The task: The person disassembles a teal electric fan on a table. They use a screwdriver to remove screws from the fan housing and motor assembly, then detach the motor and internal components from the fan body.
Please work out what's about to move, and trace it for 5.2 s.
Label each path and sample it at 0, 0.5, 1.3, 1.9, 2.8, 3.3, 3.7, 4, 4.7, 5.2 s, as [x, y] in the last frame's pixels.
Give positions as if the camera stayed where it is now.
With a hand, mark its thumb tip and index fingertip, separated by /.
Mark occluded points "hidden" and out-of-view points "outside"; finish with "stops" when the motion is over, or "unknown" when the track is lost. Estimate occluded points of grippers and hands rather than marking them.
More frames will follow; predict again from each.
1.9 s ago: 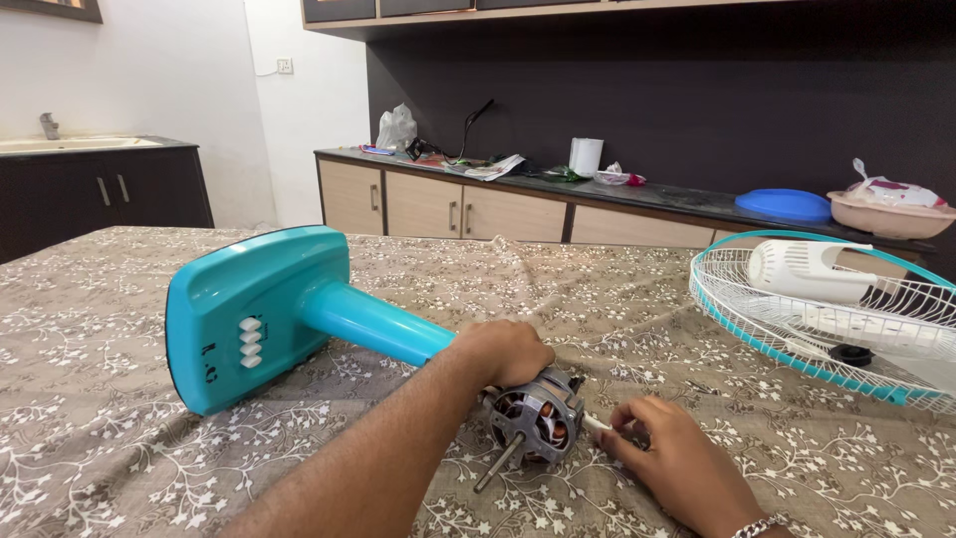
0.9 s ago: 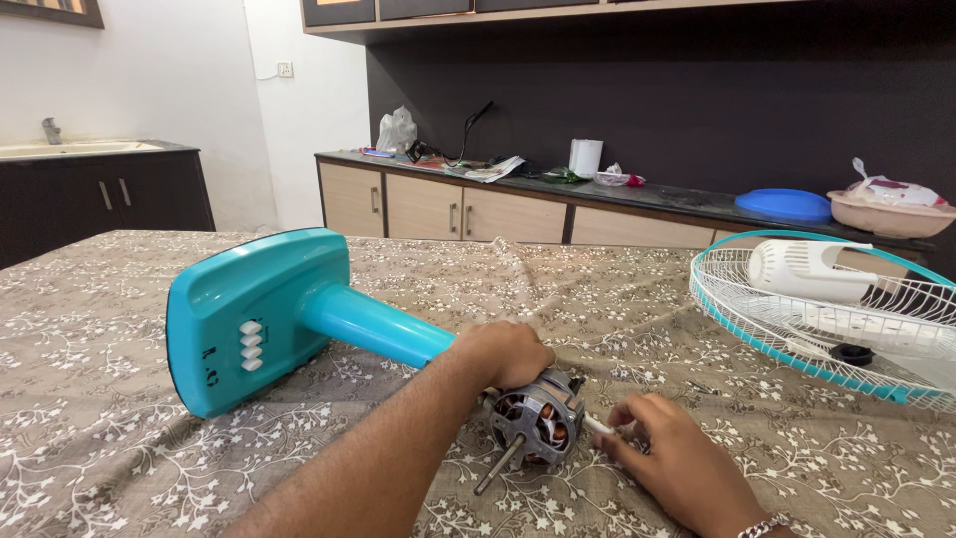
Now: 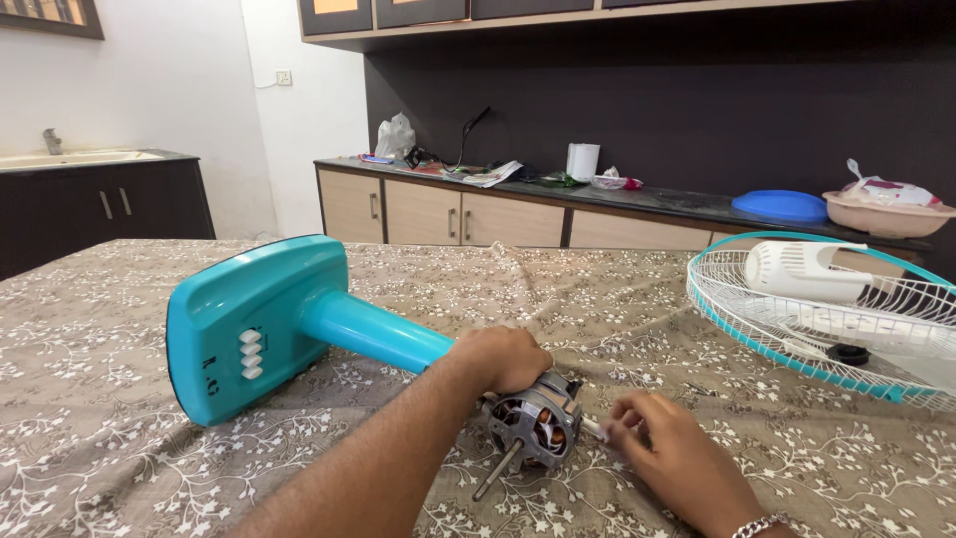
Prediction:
white plastic knob pin: [595, 430] [596, 429] [599, 429] [606, 432] [603, 449] [739, 354] [739, 381] [744, 386] stops
green screwdriver: hidden hidden hidden [702, 440] [702, 440] [702, 440] [702, 440] [710, 451] [670, 403] [629, 403]
left hand: [542, 365]/[540, 371] [542, 366]/[538, 374] [542, 368]/[540, 374] [541, 364]/[537, 371] [538, 367]/[536, 371] [553, 359]/[529, 360] [509, 303]/[500, 307] [441, 372]/[418, 384] [497, 364]/[499, 368] [505, 335]/[512, 353]
right hand: [601, 421]/[618, 427] [607, 420]/[616, 417] [599, 441]/[614, 433] [608, 438]/[621, 425] [611, 462]/[611, 445] [745, 362]/[756, 364] [744, 379]/[765, 377] [691, 428]/[721, 442] [648, 361]/[651, 401] [625, 345]/[609, 391]

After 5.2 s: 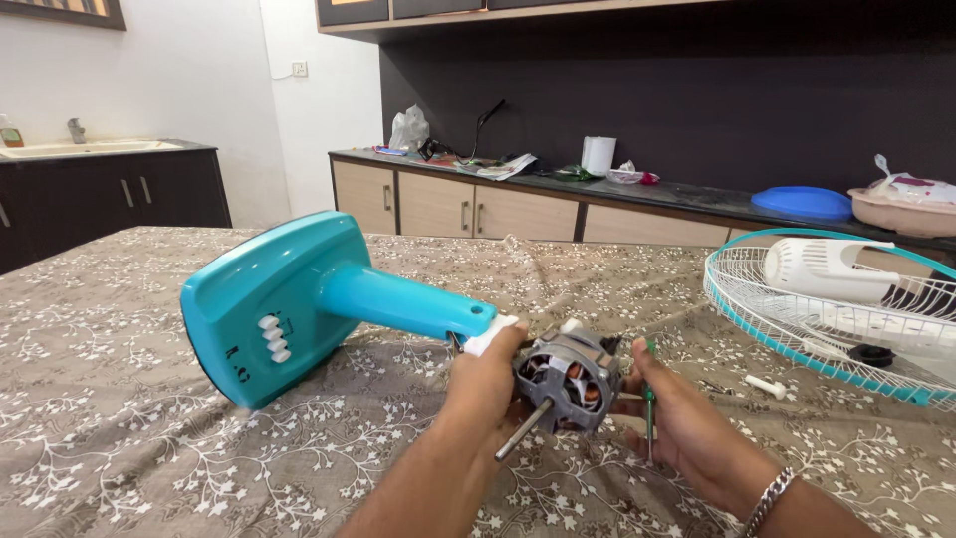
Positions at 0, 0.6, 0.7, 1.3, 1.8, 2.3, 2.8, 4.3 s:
teal fan body with motor: [354, 291] [356, 294] [357, 297] [361, 302] [350, 287] [375, 305] [397, 307] [388, 307]
green screwdriver: [650, 398] [638, 401] [634, 400] [600, 386] [625, 377] [699, 367] [710, 317] [592, 316]
left hand: [521, 327]/[527, 346] [533, 358]/[526, 356] [528, 349]/[523, 355] [398, 318]/[407, 351] [436, 296]/[437, 310] [487, 316]/[479, 317] [502, 330]/[479, 324] [505, 338]/[497, 337]
right hand: [642, 341]/[624, 386] [595, 373]/[590, 390] [585, 381]/[593, 385] [539, 424]/[601, 373] [562, 410]/[590, 365] [635, 427]/[648, 357] [718, 330]/[684, 331] [584, 328]/[607, 300]

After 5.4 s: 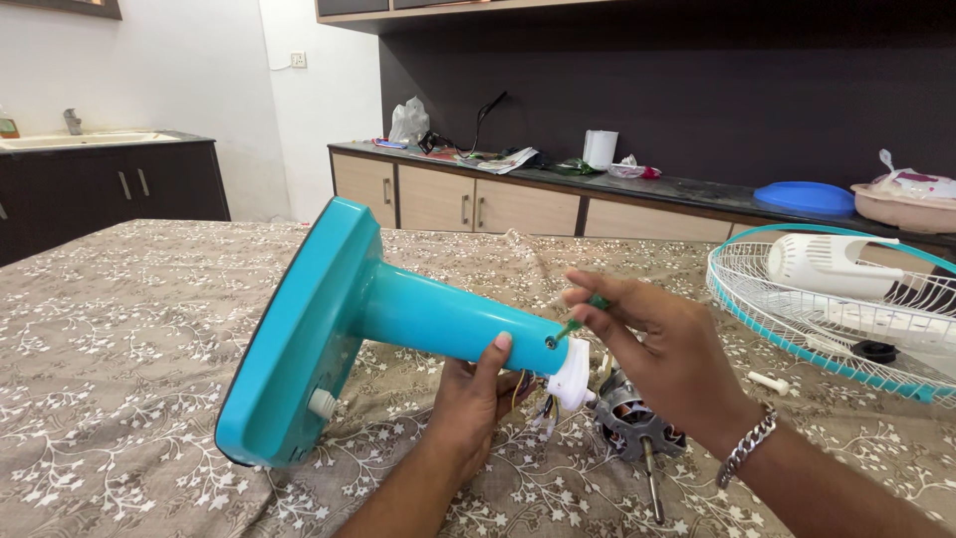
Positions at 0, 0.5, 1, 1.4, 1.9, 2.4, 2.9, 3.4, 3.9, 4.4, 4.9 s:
green screwdriver: [580, 318] [568, 332] [555, 333] [577, 318] [583, 318] [576, 331] [572, 326] stops
left hand: [503, 338]/[494, 335] [507, 335]/[505, 340] [502, 338]/[510, 338] [498, 338]/[500, 336] [497, 337]/[501, 339] [524, 353]/[514, 347] [526, 364]/[510, 346] stops
right hand: [585, 316]/[573, 277] [596, 300]/[589, 320] [566, 295]/[555, 323] [570, 316]/[575, 286] [583, 326]/[574, 298] [578, 346]/[565, 314] [583, 333]/[569, 295] [578, 333]/[562, 299] [562, 335]/[549, 306] [575, 327]/[557, 290] [576, 328]/[561, 298]

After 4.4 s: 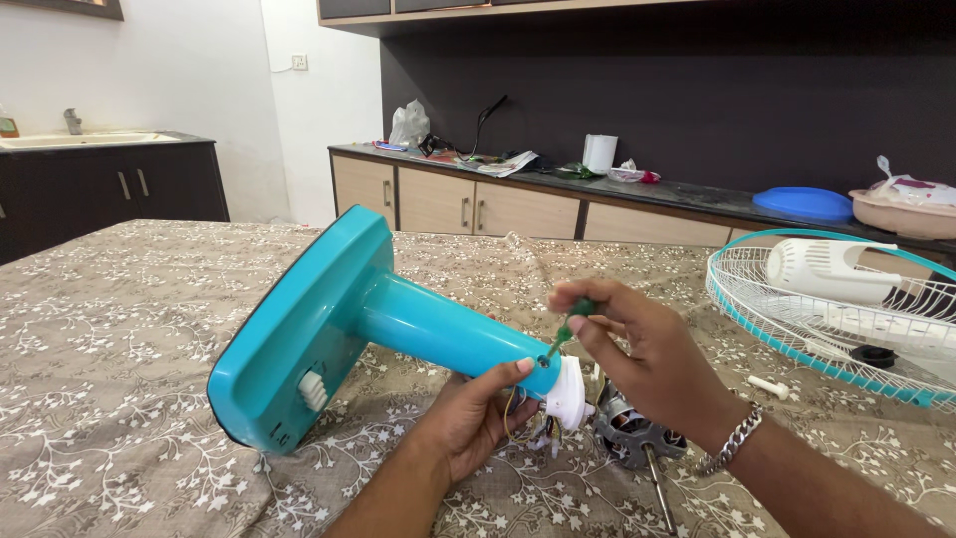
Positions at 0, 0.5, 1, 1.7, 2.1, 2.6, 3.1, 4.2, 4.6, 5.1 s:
green screwdriver: [568, 327] [568, 328] [565, 331] [565, 326] [566, 323] [562, 328] [566, 330] [685, 361] [733, 453] [713, 442]
left hand: [527, 363]/[510, 346] [527, 365]/[515, 350] [527, 363]/[513, 348] [519, 363]/[516, 358] [516, 353]/[527, 366] [522, 361]/[527, 362] [518, 354]/[530, 363] [467, 398]/[475, 398] [527, 347]/[524, 337] [642, 325]/[644, 280]
right hand: [577, 329]/[559, 292] [578, 329]/[564, 299] [564, 334]/[547, 290] [565, 333]/[550, 299] [577, 320]/[561, 282] [565, 325]/[549, 288] [576, 324]/[569, 278] [648, 332]/[647, 330] [689, 415]/[685, 391] [654, 310]/[629, 331]

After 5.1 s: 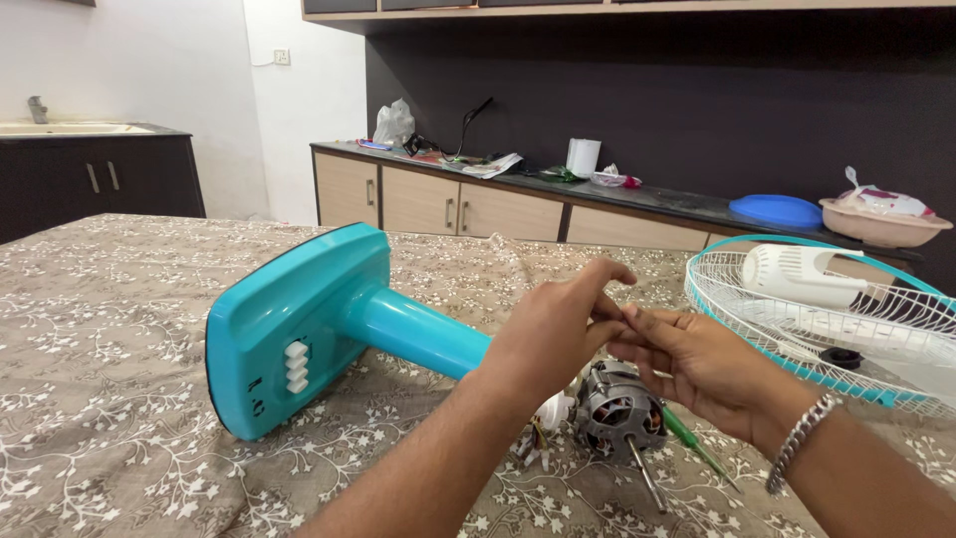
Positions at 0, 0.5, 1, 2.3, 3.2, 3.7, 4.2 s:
left hand: [622, 325]/[625, 280] [555, 335]/[524, 380] [525, 380]/[537, 398] [506, 355]/[522, 366] [508, 358]/[533, 367] stops
right hand: [635, 310]/[610, 331] [590, 324]/[575, 332] [543, 342]/[540, 340] [550, 346]/[576, 346] [544, 361]/[549, 350] [539, 376]/[551, 347] [533, 364]/[556, 345]

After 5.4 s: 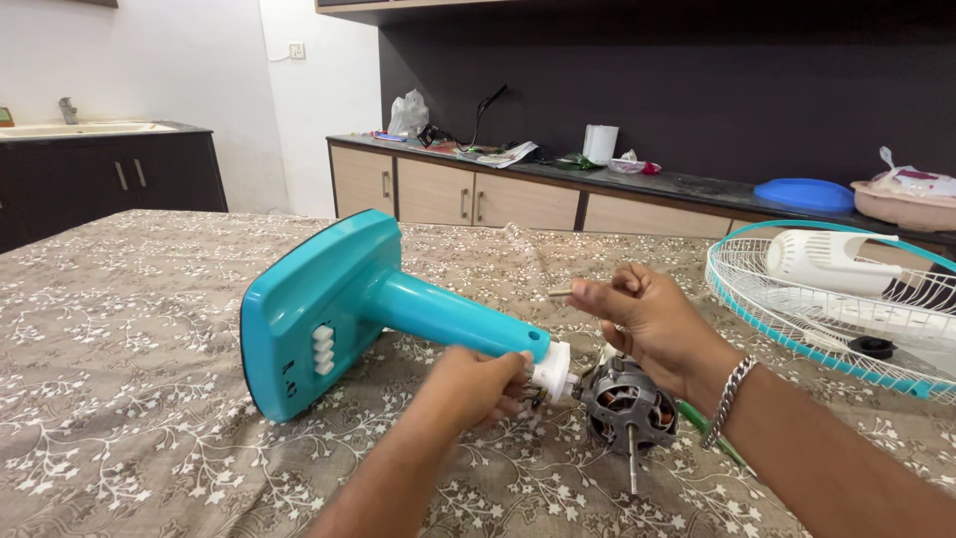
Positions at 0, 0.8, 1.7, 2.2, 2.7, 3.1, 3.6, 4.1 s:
metal bolt: [560, 293] [584, 282] [599, 311] [581, 306] [603, 314] [594, 310] stops
small metal nut: hidden [627, 307] [609, 312] [612, 314] [614, 316] [601, 309] stops
left hand: [529, 358]/[522, 383] [584, 290]/[588, 275] [588, 314]/[598, 306] [575, 316]/[570, 308] [593, 318]/[579, 309] [584, 314]/[550, 305] [578, 315]/[540, 308] [580, 319]/[540, 308]
right hand: [582, 287]/[621, 297] [635, 281]/[614, 285] [626, 277]/[568, 308] [604, 299]/[573, 317] [635, 283]/[610, 366] [677, 259]/[605, 319] [683, 265]/[619, 322] [685, 262]/[613, 318]

